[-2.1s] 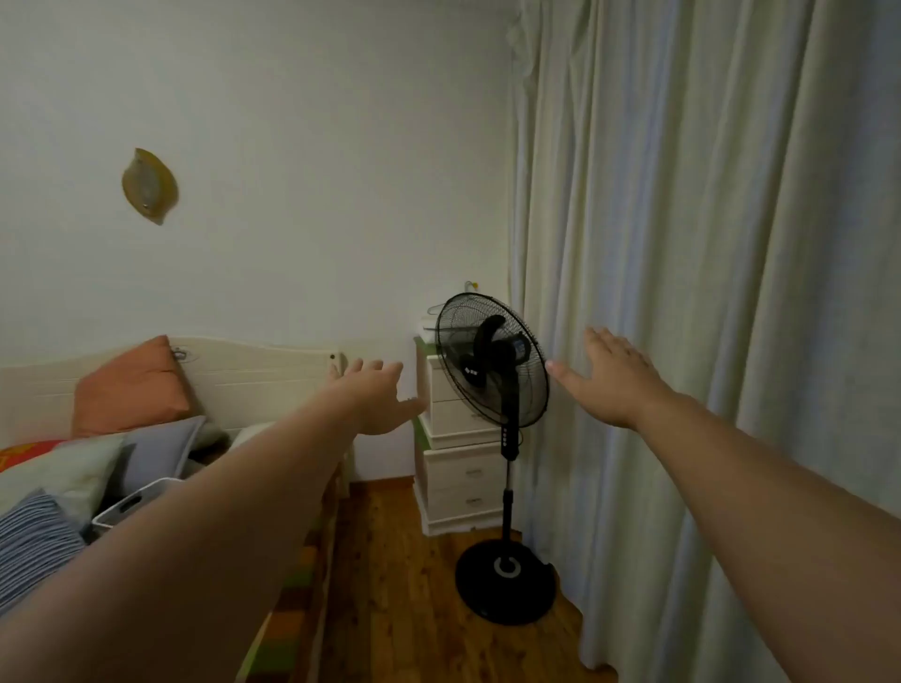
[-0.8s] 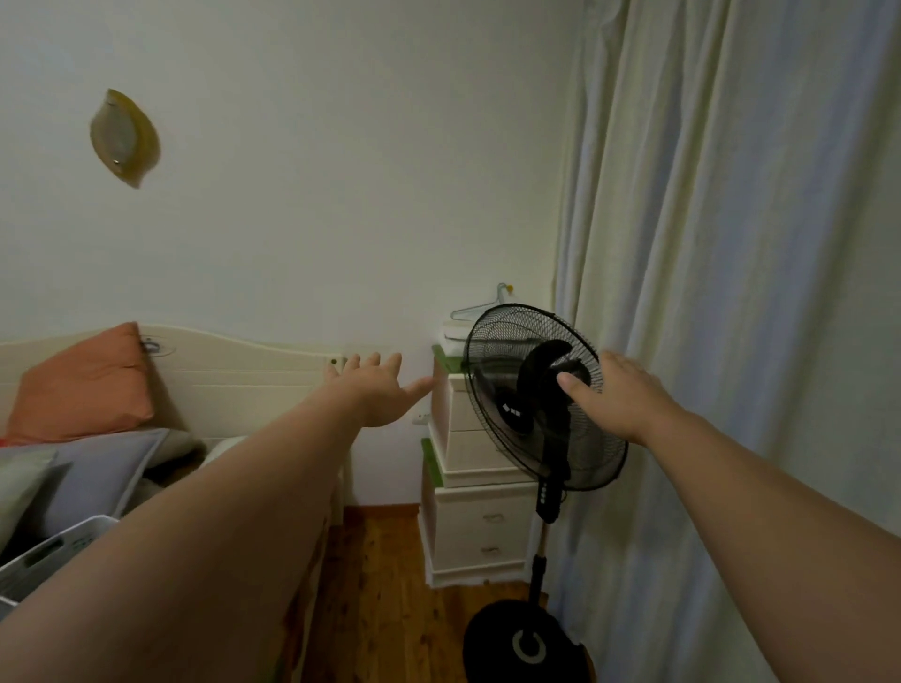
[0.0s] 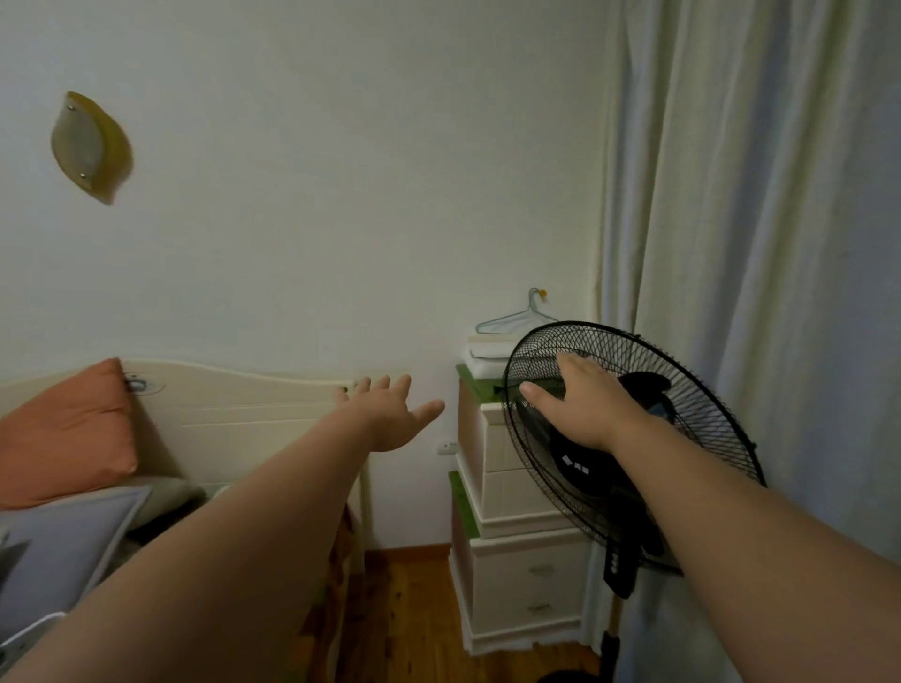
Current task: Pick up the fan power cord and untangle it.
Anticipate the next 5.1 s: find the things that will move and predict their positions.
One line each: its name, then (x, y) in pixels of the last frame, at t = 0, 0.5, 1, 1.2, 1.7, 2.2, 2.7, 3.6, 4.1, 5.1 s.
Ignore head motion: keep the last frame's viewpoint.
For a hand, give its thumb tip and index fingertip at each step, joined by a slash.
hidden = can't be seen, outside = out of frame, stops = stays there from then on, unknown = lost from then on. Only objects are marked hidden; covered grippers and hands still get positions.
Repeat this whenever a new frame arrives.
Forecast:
black fan power cord with plug: hidden (499, 377) (499, 377) (499, 377) (499, 377) (499, 377) (499, 377) (499, 377) (523, 339) (525, 341)
left hand: (439, 401)/(402, 373) (457, 365)/(429, 345) (443, 344)/(426, 332) (434, 337)/(422, 325) (433, 344)/(425, 335) (474, 363)/(470, 355) (494, 390)/(497, 387) (515, 382)/(527, 380) (515, 383)/(525, 382) (524, 391)/(531, 391)
right hand: (522, 383)/(558, 347) (481, 332)/(504, 306) (463, 323)/(484, 305) (455, 322)/(477, 305) (457, 332)/(480, 321) (476, 345)/(497, 343) (499, 376)/(517, 372) (525, 383)/(542, 383) (528, 388)/(538, 388) (520, 397)/(531, 392)

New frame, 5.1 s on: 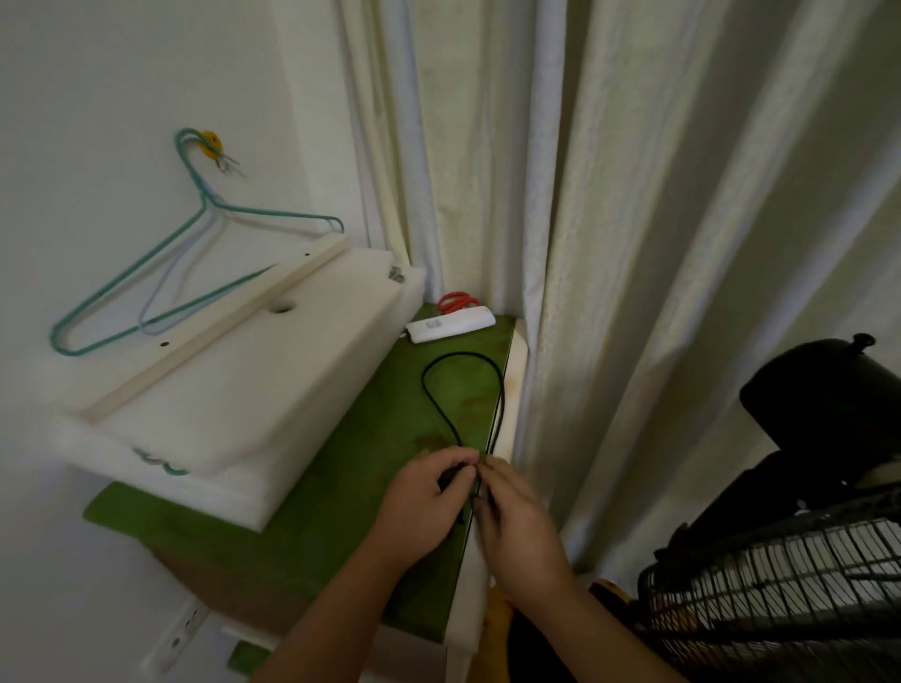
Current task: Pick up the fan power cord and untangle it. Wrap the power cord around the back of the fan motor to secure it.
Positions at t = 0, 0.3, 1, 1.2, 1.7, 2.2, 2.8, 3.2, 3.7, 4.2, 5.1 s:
black fan power cord with plug: (465, 353) (475, 354) (502, 367) (521, 371) (486, 382) (466, 321) (632, 180) (597, 198) (640, 162) (820, 154) (839, 269)
left hand: (467, 467)/(478, 451) (472, 469)/(482, 458) (488, 488)/(510, 464) (499, 506)/(495, 457) (518, 473)/(526, 468) (549, 453)/(568, 445) (589, 440)/(622, 451) (587, 395)/(610, 382) (660, 369)/(687, 356) (766, 348)/(791, 331) (781, 354)/(785, 367)
right hand: (475, 492)/(473, 451) (487, 496)/(498, 503) (497, 516)/(490, 496) (513, 535)/(501, 517) (542, 534)/(534, 515) (547, 477)/(549, 458) (608, 327)/(584, 342) (727, 225)/(721, 260) (882, 199)/(888, 219) outside outside

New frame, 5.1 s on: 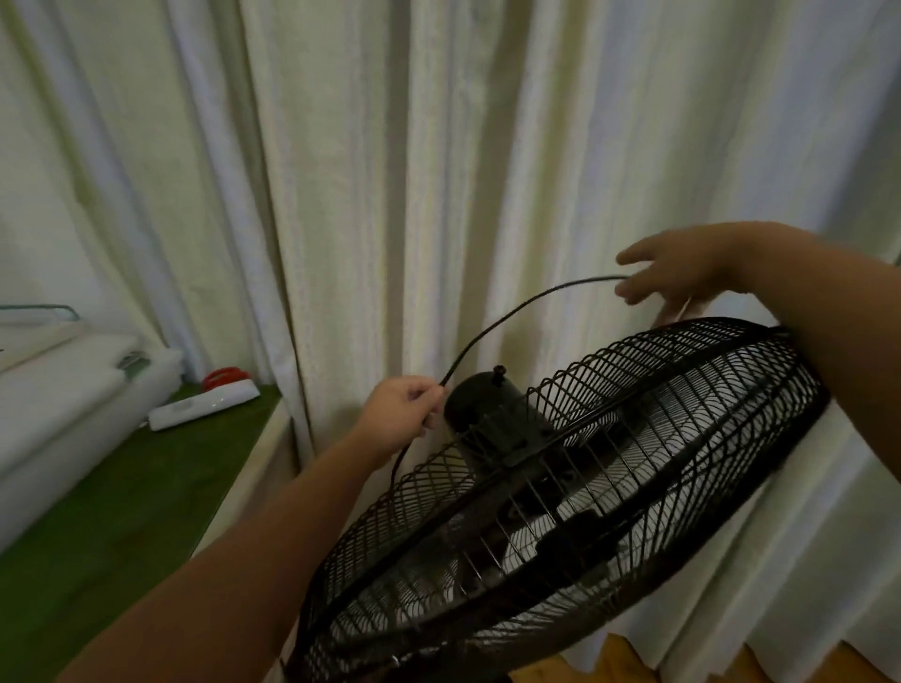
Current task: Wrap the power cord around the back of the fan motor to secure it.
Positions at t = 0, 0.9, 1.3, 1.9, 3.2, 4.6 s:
black pedestal fan: (535, 507) (535, 507) (535, 507) (535, 507) (490, 540) (635, 566)
black fan power cord with plug: (507, 315) (502, 367) (506, 367) (481, 387) (478, 445) (549, 578)
left hand: (436, 392)/(445, 401) (475, 383)/(476, 382) (475, 394)/(479, 381) (469, 396)/(467, 396) (436, 487)/(436, 449) (519, 578)/(519, 524)
right hand: (617, 292)/(616, 259) (595, 298)/(591, 286) (561, 299)/(552, 280) (534, 312)/(528, 292) (431, 394)/(489, 355) (522, 490)/(535, 417)

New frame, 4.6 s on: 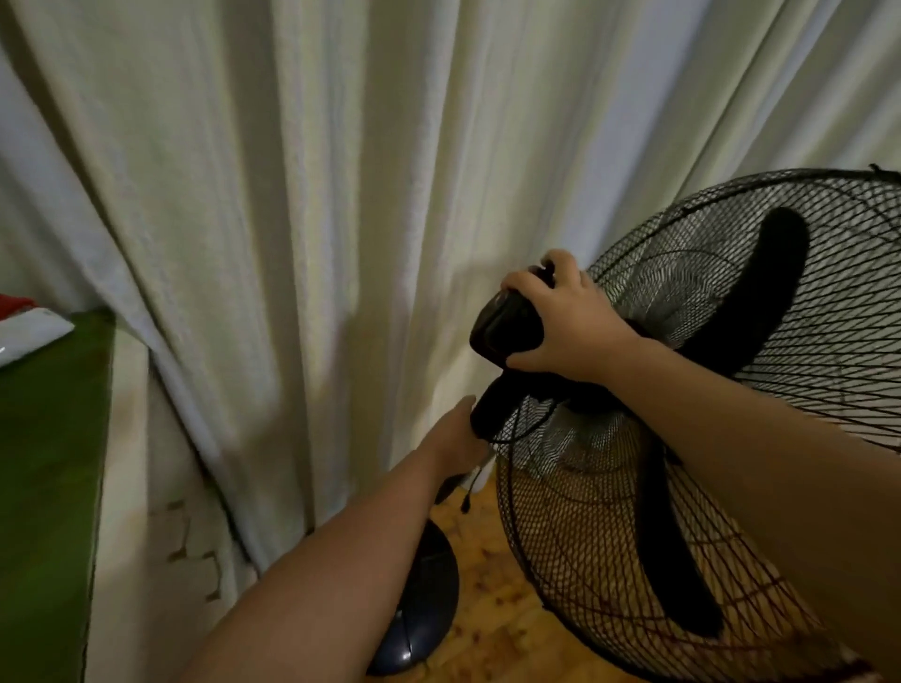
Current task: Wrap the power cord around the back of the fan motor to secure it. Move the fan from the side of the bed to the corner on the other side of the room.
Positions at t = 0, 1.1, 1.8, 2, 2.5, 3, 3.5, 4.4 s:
black pedestal fan: (577, 401) (667, 409) (652, 384) (652, 384) (655, 388) (685, 390) (715, 402) (736, 413)
black fan power cord with plug: (528, 432) (695, 436) (701, 379) (704, 379) (720, 387) (749, 396) (815, 417) (792, 425)
left hand: (487, 442)/(469, 396) (625, 428)/(612, 386) (632, 409)/(612, 397) (606, 384)/(606, 391) (629, 393)/(630, 397) (659, 402)/(653, 394) (716, 425)/(710, 404) (660, 425)/(666, 441)
right hand: (509, 363)/(506, 288) (680, 366)/(672, 291) (643, 426)/(636, 406) (630, 410)/(628, 404) (617, 392)/(627, 398) (668, 393)/(669, 397) (705, 401)/(711, 407) (717, 391)/(723, 392)

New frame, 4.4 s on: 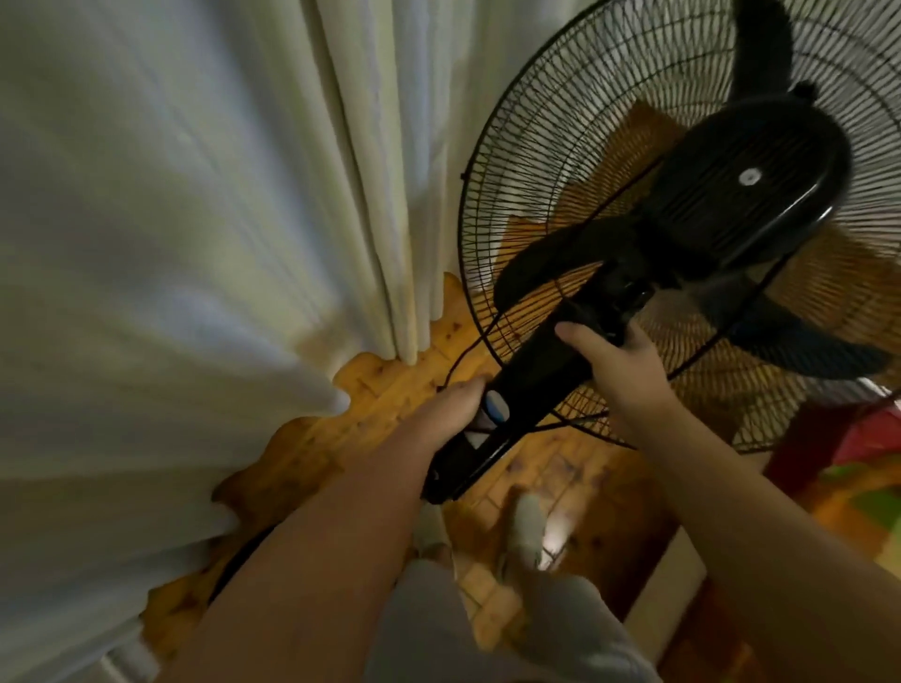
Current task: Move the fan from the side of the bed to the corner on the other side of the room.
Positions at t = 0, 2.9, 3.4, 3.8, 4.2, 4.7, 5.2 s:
black pedestal fan: (612, 296) (827, 196) outside outside outside outside outside
black fan power cord with plug: (697, 355) (778, 288) outside outside outside outside outside
left hand: (485, 375)/(499, 398) (628, 319)/(630, 356) (770, 282)/(748, 353) (795, 214)/(766, 267) (785, 171)/(774, 206) outside/(840, 207) outside
right hand: (557, 328)/(575, 310) (679, 295)/(640, 316) (841, 266)/(801, 288) (815, 207)/(771, 249) (860, 147)/(798, 214) outside/(871, 200) outside

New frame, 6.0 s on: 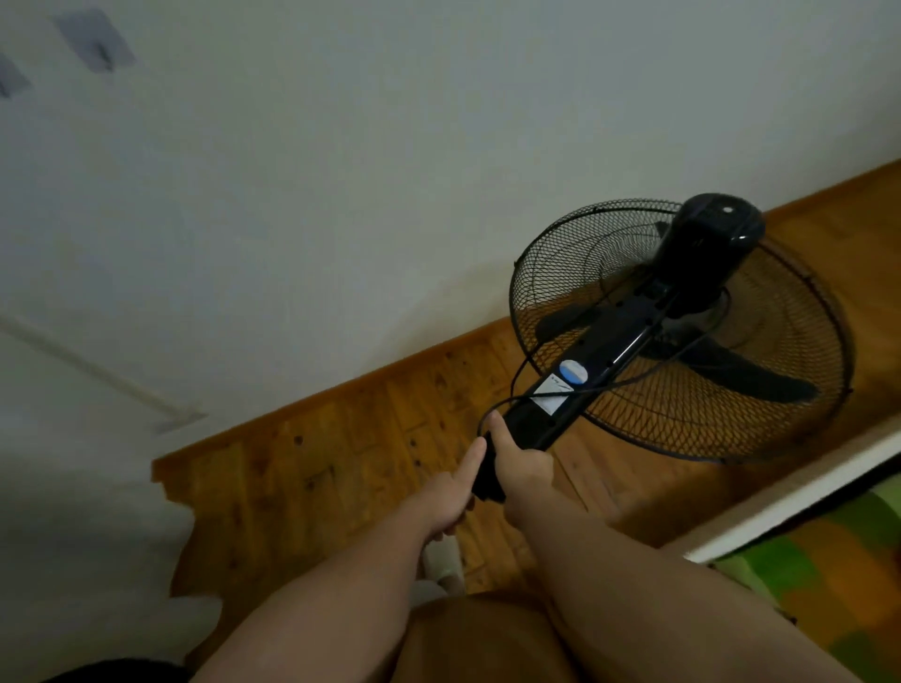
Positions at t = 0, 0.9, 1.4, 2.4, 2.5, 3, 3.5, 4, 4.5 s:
black pedestal fan: (624, 324) (817, 259) outside outside outside outside outside outside outside
black fan power cord with plug: (598, 390) (763, 311) (874, 282) outside outside outside outside outside outside
left hand: (482, 433)/(472, 469) (657, 304)/(613, 363) (773, 273)/(725, 330) (827, 211)/(786, 268) (840, 208)/(797, 265) outside outside outside outside
right hand: (492, 413)/(505, 446) (651, 303)/(653, 348) (755, 276)/(750, 322) (824, 218)/(814, 266) (835, 215)/(823, 264) outside outside outside outside

